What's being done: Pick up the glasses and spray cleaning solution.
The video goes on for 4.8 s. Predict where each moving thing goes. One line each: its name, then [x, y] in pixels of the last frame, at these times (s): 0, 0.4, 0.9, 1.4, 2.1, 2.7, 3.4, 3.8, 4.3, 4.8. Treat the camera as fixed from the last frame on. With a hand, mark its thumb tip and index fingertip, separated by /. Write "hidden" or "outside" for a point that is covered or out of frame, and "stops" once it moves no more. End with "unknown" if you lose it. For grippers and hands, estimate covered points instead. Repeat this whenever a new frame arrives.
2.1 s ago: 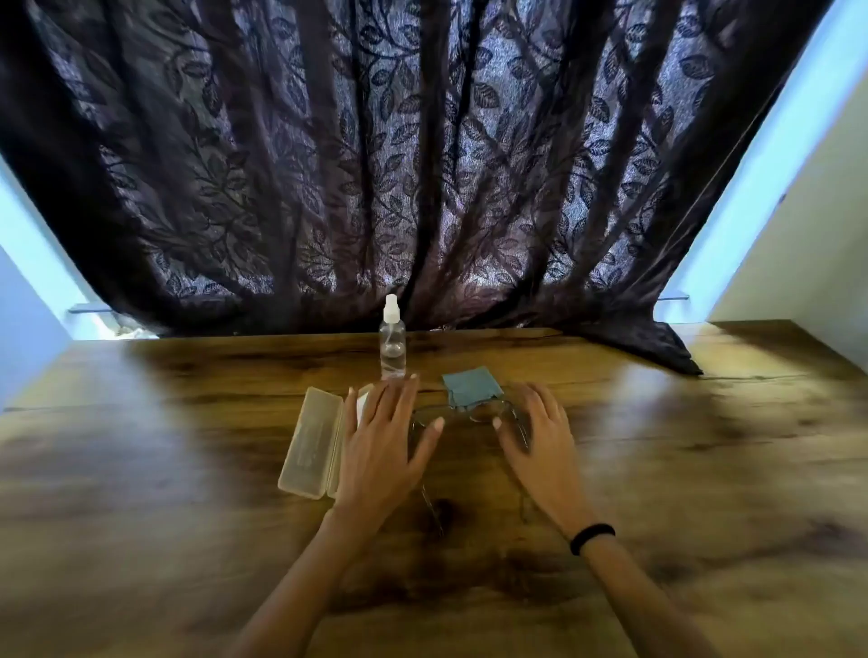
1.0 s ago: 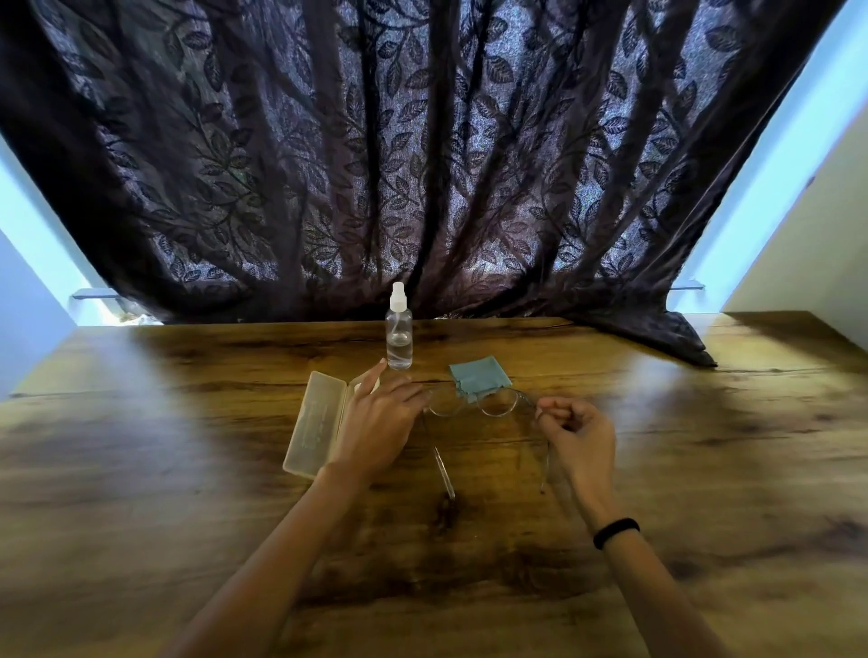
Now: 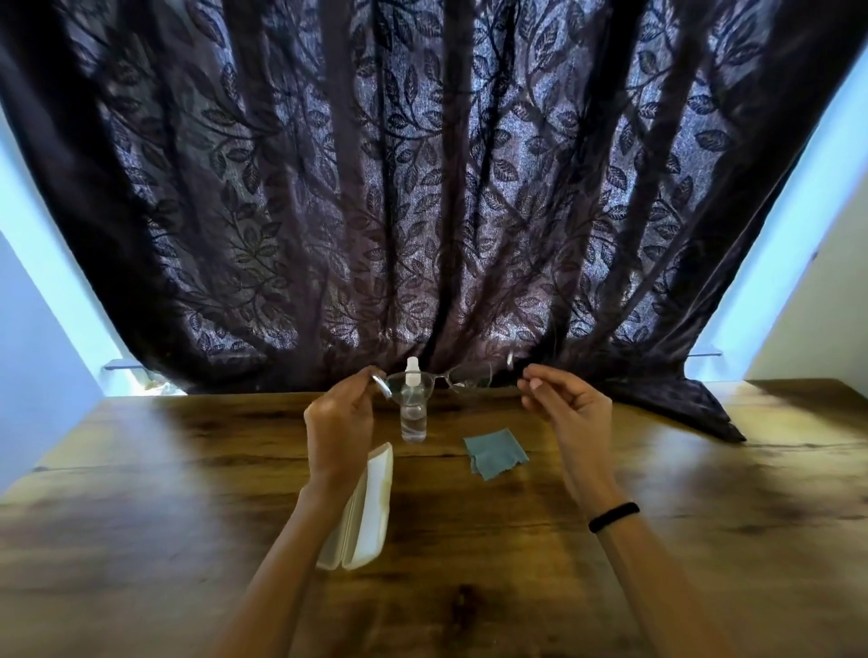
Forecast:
clear-framed glasses: [439, 377] [412, 358] [387, 357] [383, 348] [457, 345] [463, 349] stops
clear spray bottle with white nozzle: [414, 406] [414, 406] [411, 402] [418, 402] [563, 439] [538, 466] [496, 406] [495, 401] [514, 400] [552, 398]
left hand: [366, 388]/[378, 374] [343, 367]/[348, 357] [320, 374]/[326, 364] [319, 366]/[323, 356] [390, 349]/[394, 341] [398, 350]/[401, 343] [402, 344]/[404, 336] [401, 344]/[405, 337] [394, 348]/[396, 336] [399, 353]/[400, 336]
right hand: [533, 384]/[528, 367] [435, 396]/[444, 379] [391, 389]/[418, 356] [404, 390]/[431, 356] [580, 372]/[549, 381] [498, 437]/[505, 362] [469, 403]/[479, 318] [471, 396]/[483, 314] [491, 398]/[512, 323] [531, 397]/[557, 325]

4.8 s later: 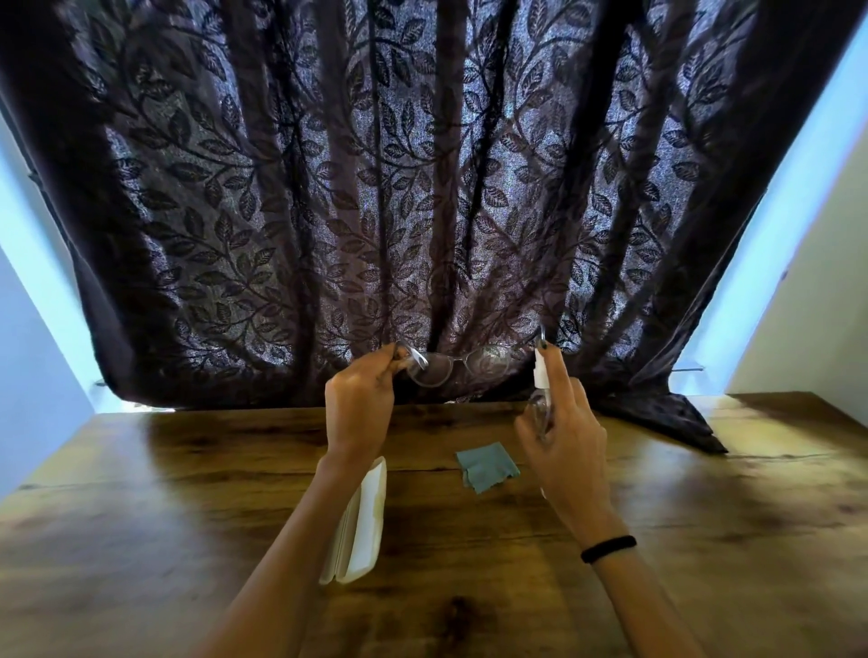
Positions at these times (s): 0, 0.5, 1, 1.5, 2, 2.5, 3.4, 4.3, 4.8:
clear-framed glasses: [458, 361] [452, 363] [456, 370] [463, 373] [464, 378] [463, 384] [469, 387] [469, 364] [468, 363]
clear spray bottle with white nozzle: [540, 410] [566, 430] [576, 470] [572, 480] [572, 480] [572, 480] [572, 480] [517, 426] [541, 403]
left hand: [393, 368]/[395, 352] [386, 369]/[390, 356] [389, 371]/[394, 358] [394, 366]/[400, 355] [396, 370]/[403, 359] [450, 373]/[447, 361] [414, 378]/[420, 364] [414, 386]/[410, 366] [412, 385]/[410, 365]
right hand: [520, 409]/[544, 340] [543, 411]/[596, 365] [549, 468]/[588, 413] [549, 384]/[550, 365] [525, 369]/[524, 354] [497, 372]/[499, 371] [548, 395]/[554, 374] [490, 407]/[498, 359] [514, 378]/[526, 332]

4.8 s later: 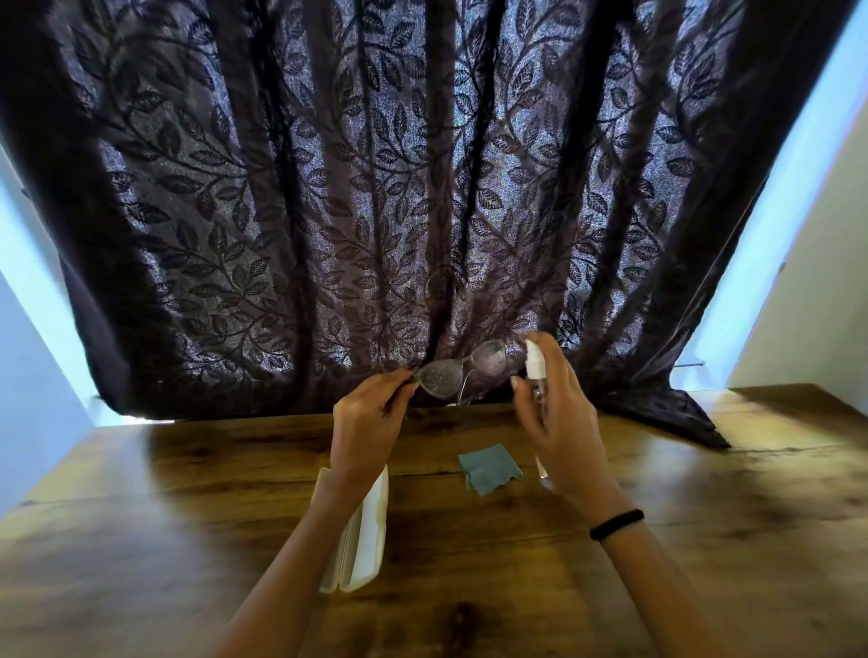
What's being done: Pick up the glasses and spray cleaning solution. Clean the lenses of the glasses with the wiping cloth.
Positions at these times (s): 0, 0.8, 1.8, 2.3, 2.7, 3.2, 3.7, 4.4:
clear-framed glasses: [467, 365] [457, 364] [459, 371] [452, 377] [457, 386] [460, 377] [446, 351] [442, 343]
clear spray bottle with white nozzle: [540, 404] [582, 455] [567, 464] stops
teal wiping cloth: [488, 468] [488, 468] [470, 461] [476, 399] [441, 395] [442, 387] [427, 380] [427, 374]
left hand: [411, 389]/[408, 369] [404, 392]/[401, 372] [419, 401]/[411, 386] [417, 405]/[410, 386] [421, 407]/[419, 388] [427, 399]/[428, 390] [418, 388]/[421, 374] [414, 383]/[421, 371]
right hand: [513, 379]/[524, 332] [564, 428]/[585, 395] [464, 464]/[467, 441] [485, 409]/[482, 378] [455, 397]/[444, 374] [460, 389]/[448, 366] [443, 380]/[427, 356] [426, 379]/[431, 342]

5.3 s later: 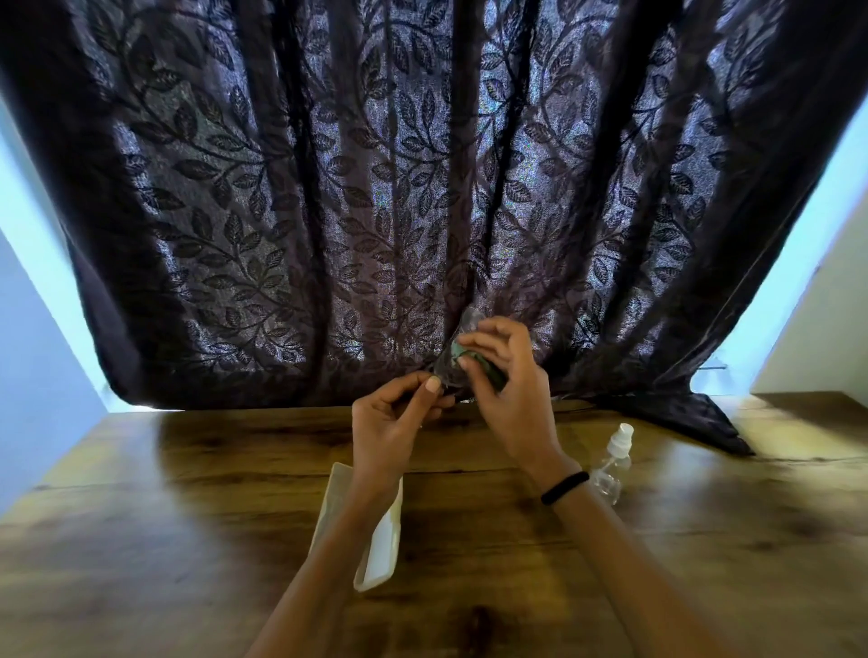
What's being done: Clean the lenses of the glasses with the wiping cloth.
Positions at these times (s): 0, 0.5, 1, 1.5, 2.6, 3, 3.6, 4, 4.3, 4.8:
teal wiping cloth: [468, 357] [466, 380] [506, 341] [506, 338] [493, 330] [483, 337] [462, 340] [489, 328] [455, 341] [431, 374]
right hand: [463, 357]/[478, 324] [487, 383]/[457, 342] [513, 327]/[506, 308] [512, 317]/[509, 302] [495, 311]/[491, 300] [488, 323]/[482, 311] [472, 333]/[465, 319] [492, 308]/[490, 304] [463, 331]/[458, 326] [452, 380]/[439, 353]

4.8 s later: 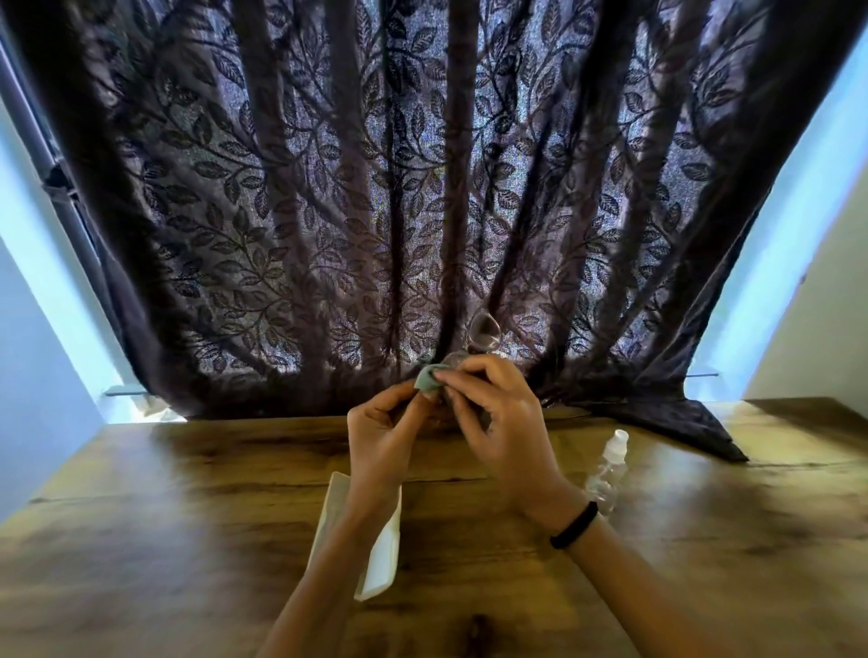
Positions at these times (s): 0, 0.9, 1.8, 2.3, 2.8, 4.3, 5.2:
clear-framed glasses: [471, 353] [461, 358] [399, 395] [432, 427] [419, 436] [440, 381] [427, 370]
teal wiping cloth: [431, 380] [501, 464] [497, 497] [497, 497] [497, 497] [411, 390] [422, 412]
left hand: [433, 390]/[440, 374] [410, 392]/[419, 385] [351, 422]/[356, 407] [408, 419]/[407, 396] [390, 425]/[388, 418] [396, 412]/[401, 397] [404, 413]/[408, 400]
right hand: [451, 387]/[438, 361] [503, 442]/[495, 433] [507, 385]/[503, 380] [487, 388]/[481, 384] [493, 378]/[495, 360] [414, 415]/[407, 394] [433, 421]/[417, 391]

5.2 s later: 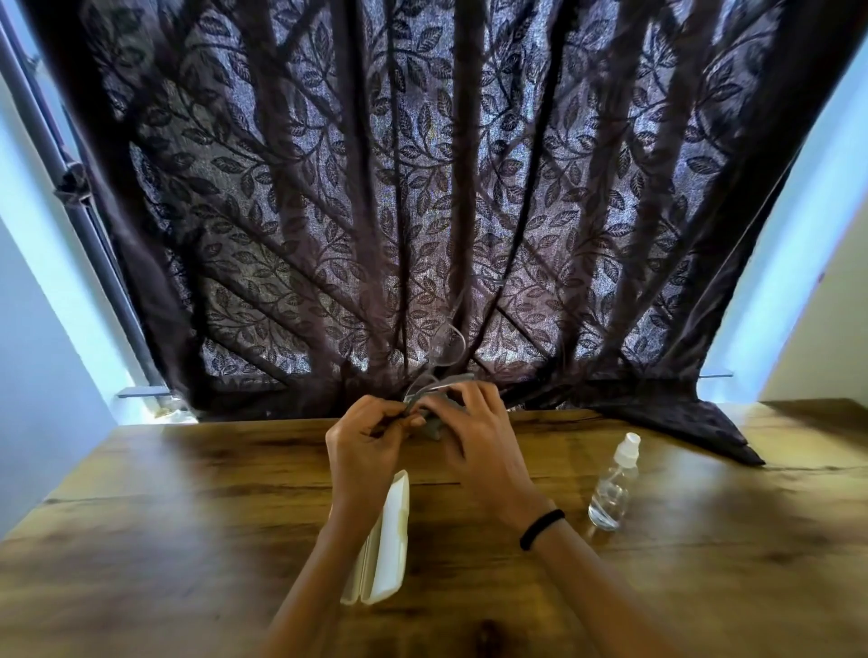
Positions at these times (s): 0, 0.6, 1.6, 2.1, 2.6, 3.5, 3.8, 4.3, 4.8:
clear-framed glasses: [434, 373] [437, 374] [460, 407] [455, 407] [460, 400] [454, 404] [451, 401] [456, 395] [444, 397]
teal wiping cloth: [429, 417] [434, 419] [479, 390] [467, 392] [475, 370] [463, 379] [468, 396] [463, 394] [443, 428]
left hand: [411, 416]/[415, 404] [410, 421]/[418, 414] [423, 439]/[431, 431] [418, 439]/[430, 430] [422, 435]/[439, 426] [421, 441]/[434, 430] [423, 431]/[425, 420] [423, 426]/[431, 416] [423, 425]/[430, 411]
right hand: [441, 425]/[424, 394] [444, 424]/[422, 400] [485, 390]/[482, 377] [474, 402]/[463, 379] [477, 385]/[473, 357] [467, 402]/[451, 380] [471, 410]/[460, 396] [458, 397]/[457, 380] [429, 429]/[419, 417]

